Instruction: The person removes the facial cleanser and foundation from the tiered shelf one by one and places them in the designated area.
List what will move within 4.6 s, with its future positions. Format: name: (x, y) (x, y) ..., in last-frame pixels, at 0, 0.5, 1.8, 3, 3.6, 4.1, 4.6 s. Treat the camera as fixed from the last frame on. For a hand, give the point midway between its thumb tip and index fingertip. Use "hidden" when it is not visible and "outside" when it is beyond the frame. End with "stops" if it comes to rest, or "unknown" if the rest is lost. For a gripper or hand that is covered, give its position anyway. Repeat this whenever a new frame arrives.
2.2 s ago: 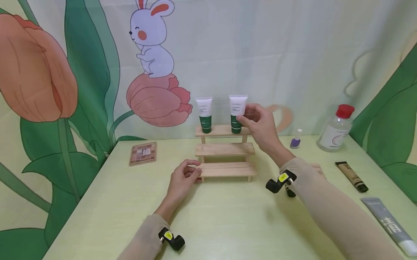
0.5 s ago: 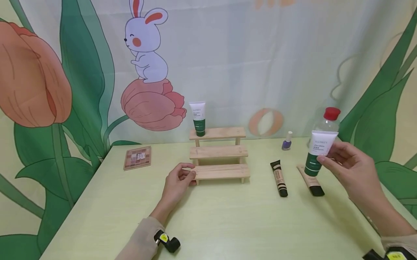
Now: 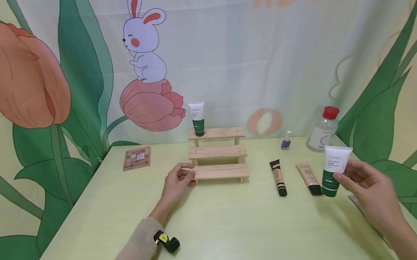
white and green cleanser tube: (334, 170) (337, 189) (333, 221) stops
right hand: (326, 167) (329, 184) (323, 204) (329, 187) (287, 147) (250, 122) (229, 119)

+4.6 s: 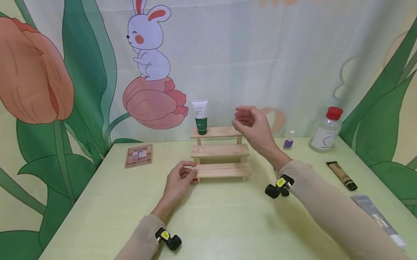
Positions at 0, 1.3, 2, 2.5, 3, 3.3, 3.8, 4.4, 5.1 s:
white and green cleanser tube: (201, 117) (201, 117) (201, 117) (204, 118) (218, 116) (238, 118) (273, 124) (296, 148) (299, 188)
right hand: (232, 117) (208, 116) (202, 117) (204, 117) (219, 116) (237, 118) (270, 123) (291, 145) (294, 180)

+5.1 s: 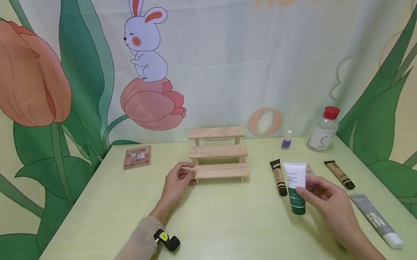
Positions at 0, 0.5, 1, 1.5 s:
white and green cleanser tube: (296, 188) (294, 212) (294, 219) (295, 222)
right hand: (291, 179) (287, 199) (286, 204) (287, 207)

